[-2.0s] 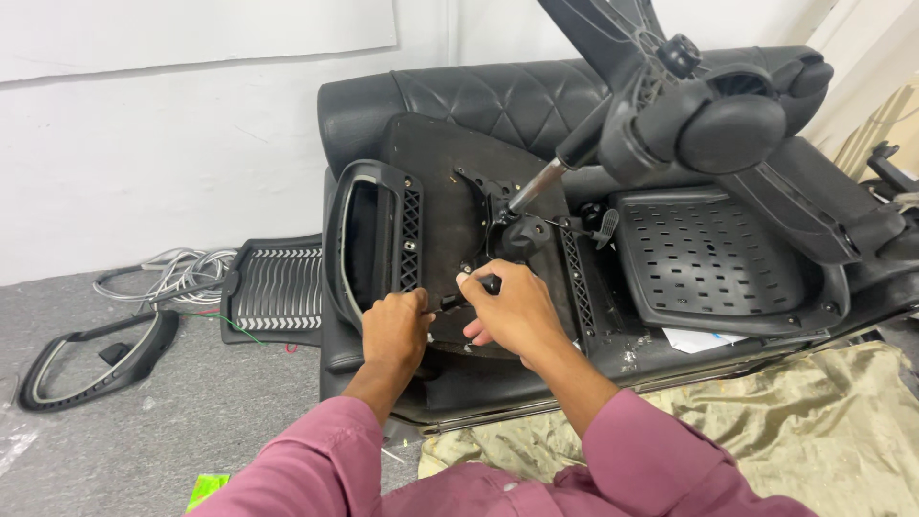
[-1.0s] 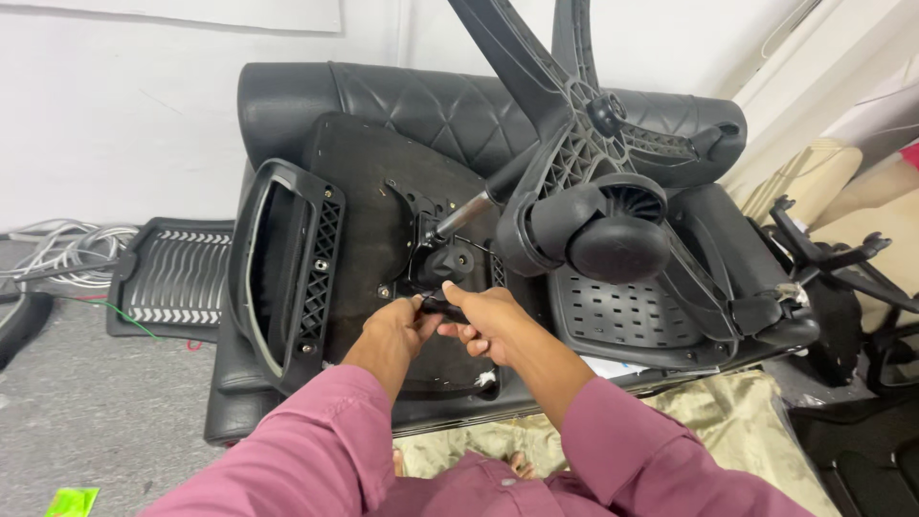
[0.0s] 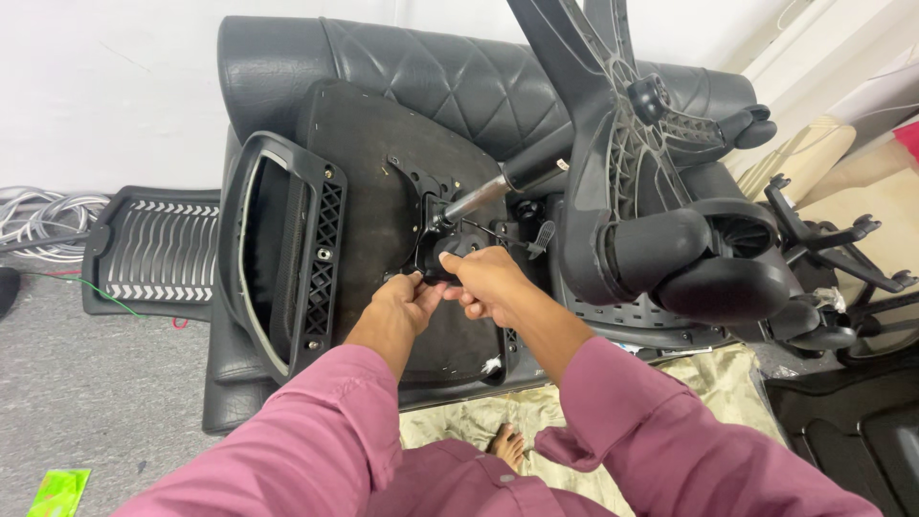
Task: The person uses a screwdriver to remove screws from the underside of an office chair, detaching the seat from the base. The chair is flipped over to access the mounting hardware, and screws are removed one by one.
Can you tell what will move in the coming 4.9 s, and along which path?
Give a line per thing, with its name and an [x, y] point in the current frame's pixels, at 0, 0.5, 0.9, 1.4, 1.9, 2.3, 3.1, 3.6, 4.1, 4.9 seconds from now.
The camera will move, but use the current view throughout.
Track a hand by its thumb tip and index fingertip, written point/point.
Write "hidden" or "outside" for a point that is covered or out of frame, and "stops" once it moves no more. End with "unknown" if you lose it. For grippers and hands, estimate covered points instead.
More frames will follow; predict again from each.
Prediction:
black-handled screwdriver: [438, 279] [430, 265] [430, 269] [435, 265] [441, 261] [440, 260] [441, 245] [445, 237] [445, 243] [445, 253]
left hand: [415, 273]/[425, 278] [408, 267]/[427, 276] [408, 272]/[420, 276] [407, 270]/[419, 271] [416, 269]/[427, 268] [408, 263]/[427, 262] [415, 254]/[390, 237] [448, 256]/[442, 219] [450, 261]/[445, 204] [453, 273]/[439, 240]
right hand: [444, 255]/[453, 276] [426, 254]/[428, 265] [421, 251]/[440, 278] [417, 259]/[451, 258] [432, 265]/[454, 248] [434, 265]/[437, 237] [439, 242]/[447, 218] [440, 244]/[465, 221] [433, 210]/[424, 222] [479, 172]/[452, 217]

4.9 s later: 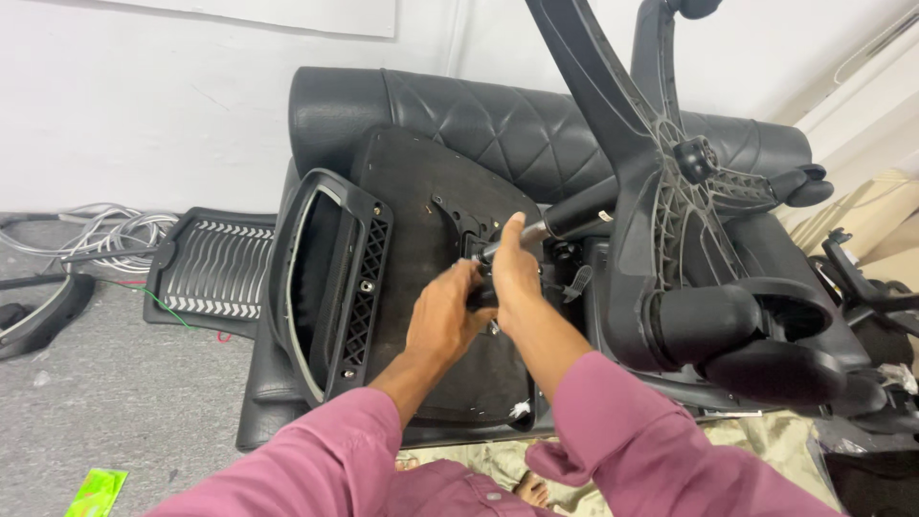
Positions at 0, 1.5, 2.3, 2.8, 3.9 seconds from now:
black-handled screwdriver: [480, 292] [488, 284] [501, 284] hidden [507, 305]
left hand: [486, 313]/[474, 279] [497, 300]/[487, 267] [512, 288]/[510, 248] [514, 297]/[514, 249] [508, 324]/[504, 293]
right hand: [520, 217]/[489, 256] [510, 216]/[489, 253] [514, 193]/[491, 231] [511, 202]/[502, 234] [536, 209]/[513, 234]

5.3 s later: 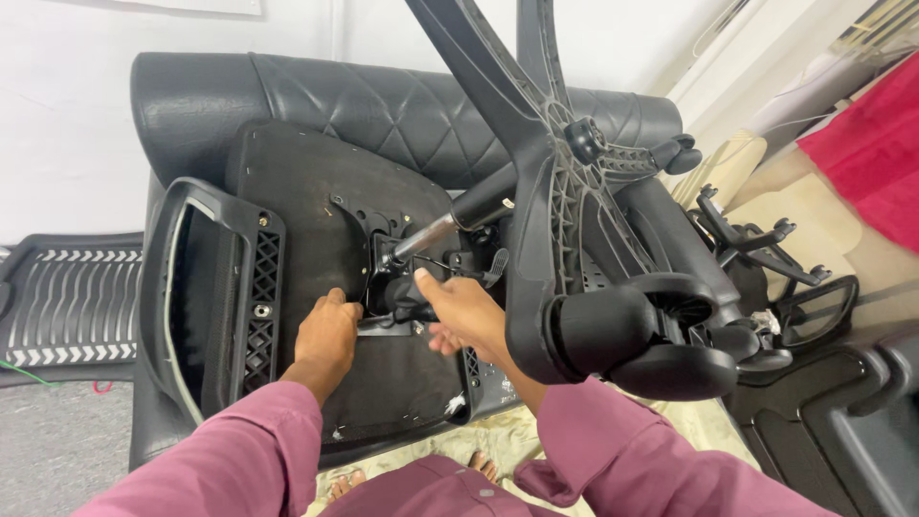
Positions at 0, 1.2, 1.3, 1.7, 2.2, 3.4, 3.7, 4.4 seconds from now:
right hand: [419, 278]/[431, 299] [428, 303]/[435, 291] [426, 301]/[433, 290] [431, 270]/[431, 262] [427, 273]/[427, 272] [413, 285]/[421, 300] [416, 295]/[433, 313] [409, 314]/[423, 312]

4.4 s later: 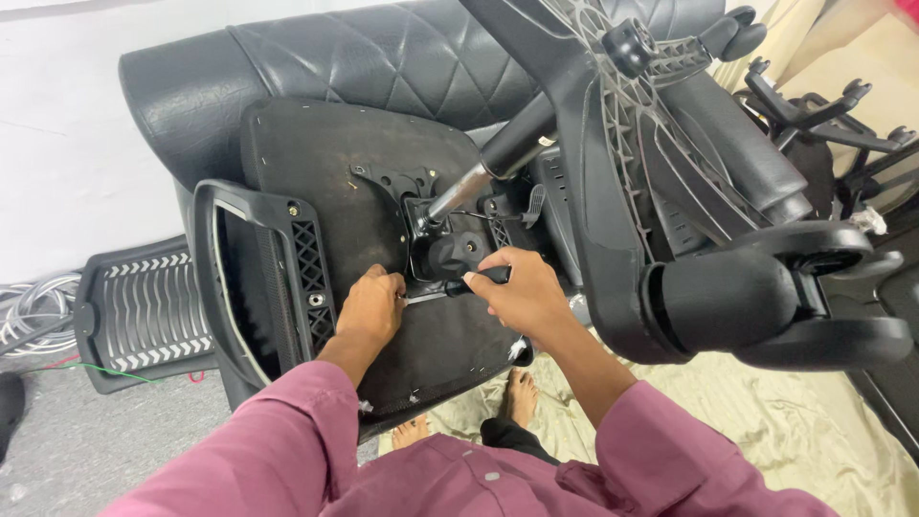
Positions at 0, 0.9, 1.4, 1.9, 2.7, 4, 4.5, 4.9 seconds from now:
right hand: [469, 279]/[481, 274] [464, 273]/[472, 272] [463, 252]/[488, 270] [467, 245]/[477, 266] [462, 230]/[464, 271] [467, 264]/[475, 281] [474, 259]/[483, 279] [467, 260]/[475, 274]

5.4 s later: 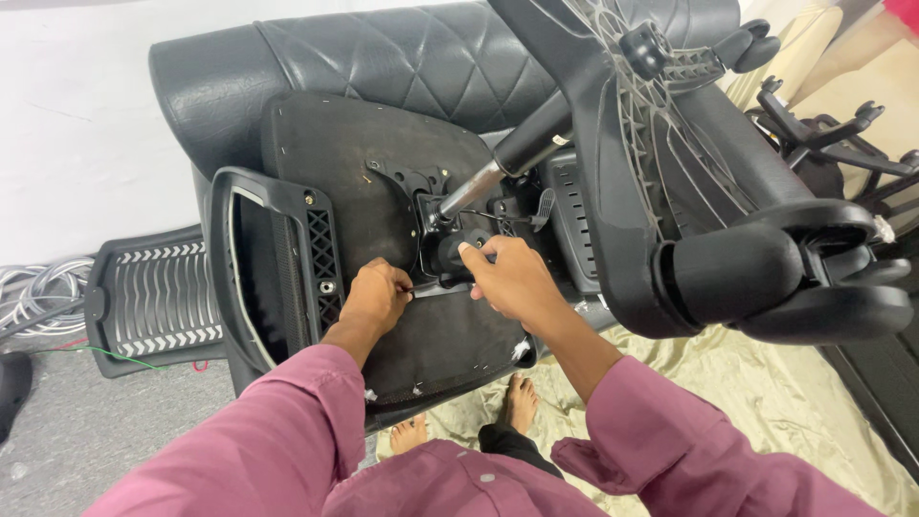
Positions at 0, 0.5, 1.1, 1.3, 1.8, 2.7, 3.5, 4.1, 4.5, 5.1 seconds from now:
right hand: [465, 250]/[475, 265] [465, 239]/[478, 248] [469, 249]/[487, 278] [459, 248]/[473, 238] [464, 247]/[475, 252] [461, 243]/[466, 248] [463, 290]/[476, 269] [480, 273]/[492, 278] [469, 282]/[486, 264] [468, 271]/[479, 267]

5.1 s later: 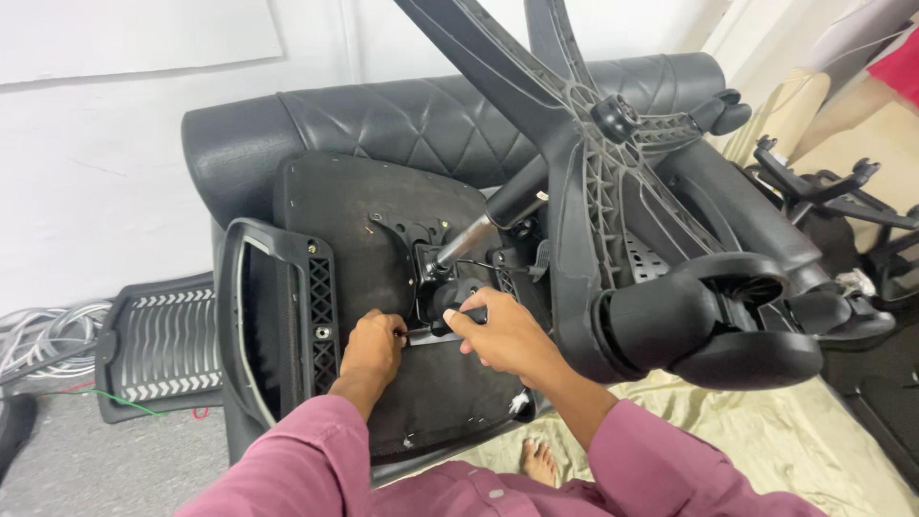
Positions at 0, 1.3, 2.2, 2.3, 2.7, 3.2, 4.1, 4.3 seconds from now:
right hand: [450, 316]/[463, 312] [449, 308]/[459, 317] [451, 304]/[465, 302] [451, 303]/[463, 303] [445, 301]/[459, 299] [449, 302]/[453, 289] [449, 311]/[461, 306] [453, 320]/[466, 306]

